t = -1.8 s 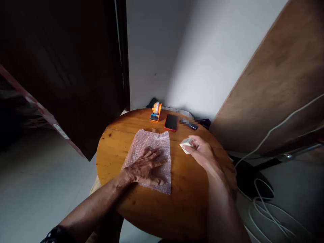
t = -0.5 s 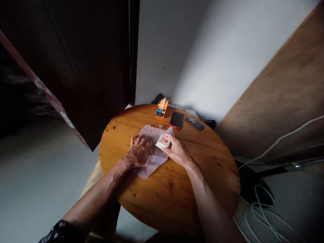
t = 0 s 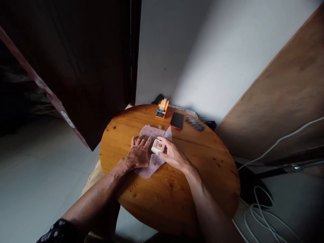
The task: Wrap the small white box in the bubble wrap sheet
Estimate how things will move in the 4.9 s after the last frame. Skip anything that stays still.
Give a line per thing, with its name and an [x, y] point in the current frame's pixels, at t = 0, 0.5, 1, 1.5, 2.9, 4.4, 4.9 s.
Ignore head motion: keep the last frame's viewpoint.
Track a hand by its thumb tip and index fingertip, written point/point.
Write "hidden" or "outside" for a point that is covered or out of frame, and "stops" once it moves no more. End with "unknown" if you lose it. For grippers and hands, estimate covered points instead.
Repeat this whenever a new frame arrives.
small white box with red logo: [158, 146] [156, 149] [152, 150] [153, 151] hidden hidden hidden
pinkish bubble wrap sheet: [152, 151] [152, 152] [151, 152] [151, 151] [160, 146] [157, 144] [156, 145]
left hand: [152, 158]/[151, 138] [142, 149]/[147, 138] [143, 146]/[147, 139] [146, 155]/[156, 141] [154, 147]/[149, 148] [148, 140]/[147, 140] [135, 151]/[131, 151]
right hand: [159, 152]/[155, 138] [159, 156]/[155, 144] [154, 157]/[151, 149] [159, 161]/[159, 156] [172, 151]/[177, 157] [153, 158]/[150, 149] [150, 158]/[149, 149]

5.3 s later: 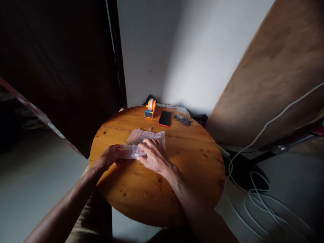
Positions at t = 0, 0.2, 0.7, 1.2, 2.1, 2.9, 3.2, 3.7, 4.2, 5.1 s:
pinkish bubble wrap sheet: [143, 144] [143, 144] [146, 143] [149, 142] [150, 144] [148, 144] [148, 144] [150, 150] [151, 149] [144, 143]
left hand: [129, 152]/[126, 153] [132, 151]/[127, 155] [131, 149]/[127, 151] [137, 147]/[134, 150] [138, 153]/[139, 155] [139, 157]/[143, 158] [138, 159]/[143, 159] [140, 157]/[146, 151] [138, 159]/[146, 154] [138, 157]/[143, 157]
right hand: [138, 156]/[140, 150] [137, 157]/[137, 148] [138, 157]/[136, 147] [137, 158]/[138, 153] [144, 158]/[145, 154] [141, 162]/[145, 154] [141, 162]/[143, 152] [156, 145]/[157, 141] [158, 154]/[161, 145] [146, 152]/[148, 140]

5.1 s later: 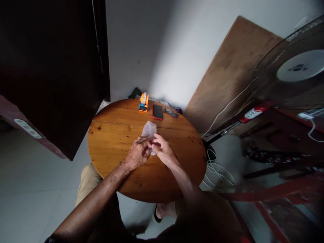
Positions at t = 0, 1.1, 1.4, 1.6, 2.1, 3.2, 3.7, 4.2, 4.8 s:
pinkish bubble wrap sheet: [149, 136] [150, 137] [151, 138] [151, 138] [151, 140] [152, 136] [147, 148] [148, 151] [150, 139]
left hand: [147, 150]/[152, 149] [150, 143]/[148, 142] [148, 145]/[150, 141] [148, 145]/[149, 141] [148, 145]/[150, 141] [149, 144]/[152, 142] [144, 144]/[144, 134] [143, 156]/[150, 143] [153, 138]/[150, 140]
right hand: [152, 144]/[151, 133] [155, 146]/[151, 132] [161, 133]/[159, 128] [159, 128]/[160, 123] [152, 128]/[154, 121] [154, 128]/[152, 123] [155, 149]/[151, 149] [156, 153]/[152, 155] [156, 136]/[151, 129]

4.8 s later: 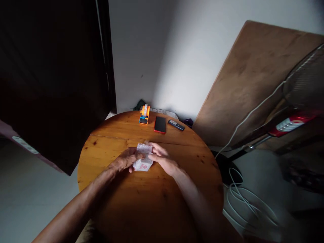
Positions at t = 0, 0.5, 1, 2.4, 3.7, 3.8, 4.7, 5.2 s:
pinkish bubble wrap sheet: [143, 158] [141, 157] [140, 157] [141, 161] [143, 163] [143, 164] [142, 164] [140, 165]
left hand: [146, 156]/[145, 158] [141, 154]/[140, 154] [142, 154]/[141, 152] [145, 158]/[145, 149] [146, 160]/[145, 144] [146, 161]/[145, 144] [146, 156]/[146, 151] [143, 155]/[143, 152]
right hand: [148, 155]/[145, 145] [147, 157]/[150, 143] [142, 165]/[141, 152] [144, 157]/[149, 142] [147, 150]/[146, 143] [147, 149]/[147, 143] [147, 155]/[141, 152] [148, 159]/[137, 159]

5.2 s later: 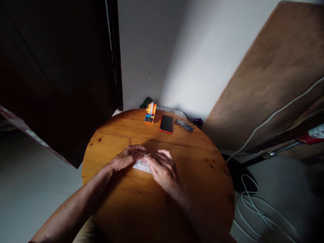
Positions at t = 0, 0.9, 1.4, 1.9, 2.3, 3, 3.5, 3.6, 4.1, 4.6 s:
left hand: [147, 156]/[147, 152] [146, 156]/[146, 156] [146, 156]/[146, 156] [146, 157]/[145, 155] [147, 161]/[146, 147] [150, 159]/[149, 150] [144, 157]/[145, 144] [140, 154]/[142, 142] [144, 157]/[145, 145] [146, 160]/[147, 149]
right hand: [151, 160]/[139, 160] [154, 157]/[146, 155] [154, 159]/[146, 159] [150, 164]/[142, 165] [154, 160]/[148, 158] [152, 166]/[144, 147] [152, 166]/[148, 146] [155, 161]/[151, 148] [155, 164]/[148, 158] [154, 157]/[150, 160]

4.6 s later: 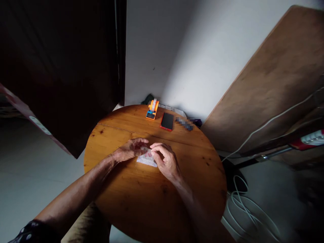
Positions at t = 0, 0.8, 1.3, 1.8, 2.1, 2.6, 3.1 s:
left hand: [147, 153]/[148, 143] [147, 153]/[148, 146] [144, 147]/[145, 141] [146, 151]/[147, 145] [148, 152]/[150, 144] [149, 163]/[153, 143] [150, 153]/[149, 157]
right hand: [155, 151]/[152, 154] [157, 152]/[154, 155] [154, 159]/[151, 156] [152, 153]/[150, 156] [157, 148]/[154, 151] [167, 139]/[164, 140] [167, 137]/[166, 139]

